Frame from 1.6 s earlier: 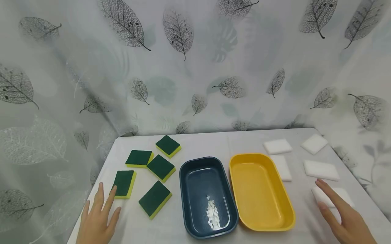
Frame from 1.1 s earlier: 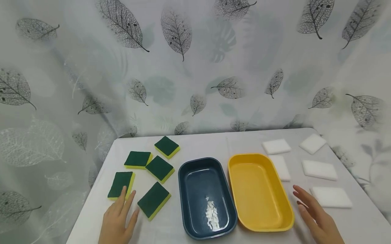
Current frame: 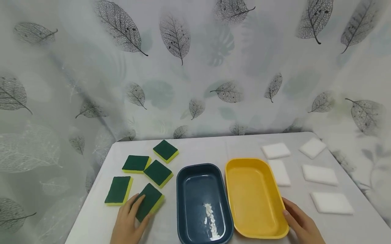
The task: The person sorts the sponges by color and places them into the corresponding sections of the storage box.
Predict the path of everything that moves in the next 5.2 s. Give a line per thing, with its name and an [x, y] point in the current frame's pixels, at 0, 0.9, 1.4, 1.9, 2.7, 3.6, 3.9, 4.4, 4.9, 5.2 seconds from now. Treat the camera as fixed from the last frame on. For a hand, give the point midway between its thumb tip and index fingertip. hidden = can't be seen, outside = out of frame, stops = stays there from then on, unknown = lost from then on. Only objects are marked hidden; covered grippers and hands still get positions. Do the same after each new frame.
green and yellow sponge: [148, 203] [188, 193] [219, 192] [259, 205] [254, 208] [259, 207] [263, 213] [262, 218] stops
dark blue plastic tray: [205, 204] [205, 204] [205, 204] [205, 204] [202, 195] [200, 192] stops
left hand: [150, 205] [190, 199] [223, 197] [260, 211] [254, 213] [261, 211] [262, 221] [262, 223] [260, 216] [256, 201]
right hand: [282, 203] [281, 195] [281, 195] [281, 195] [285, 195] stops

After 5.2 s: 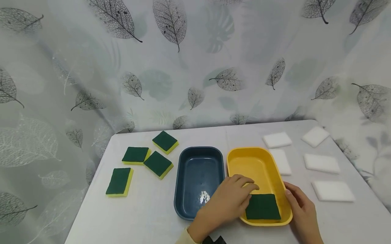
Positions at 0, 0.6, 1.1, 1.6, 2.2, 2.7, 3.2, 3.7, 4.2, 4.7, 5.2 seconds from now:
left hand: [257, 192] [186, 168] [150, 170] [143, 172] [150, 172] [154, 171] [157, 171] [156, 172] [154, 170] [151, 171] [153, 166]

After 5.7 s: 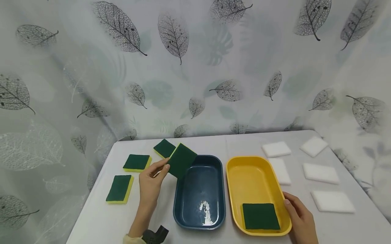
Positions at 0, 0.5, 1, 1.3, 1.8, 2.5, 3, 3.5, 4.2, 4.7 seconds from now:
green and yellow sponge: [181, 161] [203, 163] [223, 165] [232, 168] [247, 170] [256, 183] [257, 190] stops
left hand: [170, 163] [193, 160] [213, 159] [224, 160] [239, 162] [251, 173] [251, 180] [251, 185] [236, 169] [198, 148]

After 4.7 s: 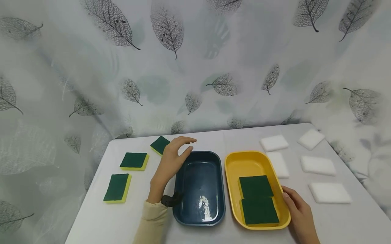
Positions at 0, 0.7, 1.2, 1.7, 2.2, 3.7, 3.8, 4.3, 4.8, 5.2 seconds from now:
green and yellow sponge: [161, 145] [161, 145] [164, 146] [164, 145] [163, 146] [161, 144] [163, 142] [181, 139] [199, 145] [210, 151]
left hand: [196, 145] [164, 139] [161, 143] [162, 145] [161, 145] [153, 144] [155, 143] [171, 137] [190, 140] [200, 147]

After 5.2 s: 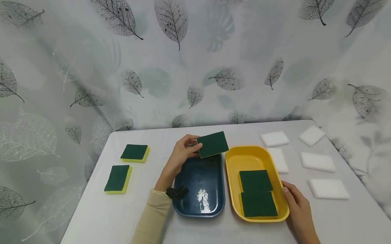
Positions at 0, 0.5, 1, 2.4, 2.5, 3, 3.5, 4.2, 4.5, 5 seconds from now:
green and yellow sponge: [213, 144] [224, 149] [237, 151] [249, 158] [250, 158] [252, 162] [251, 163] stops
left hand: [202, 141] [215, 144] [228, 144] [245, 150] [244, 149] [248, 156] [256, 171] [257, 178] [257, 179] [243, 167]

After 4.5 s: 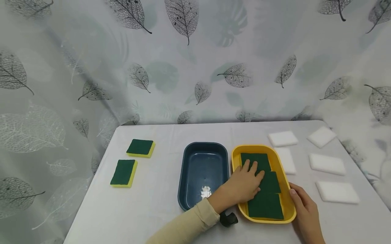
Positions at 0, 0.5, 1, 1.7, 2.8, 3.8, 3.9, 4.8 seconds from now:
left hand: [264, 180] [250, 167] [199, 156] [149, 160] [112, 174] [123, 173] [123, 172] [126, 169]

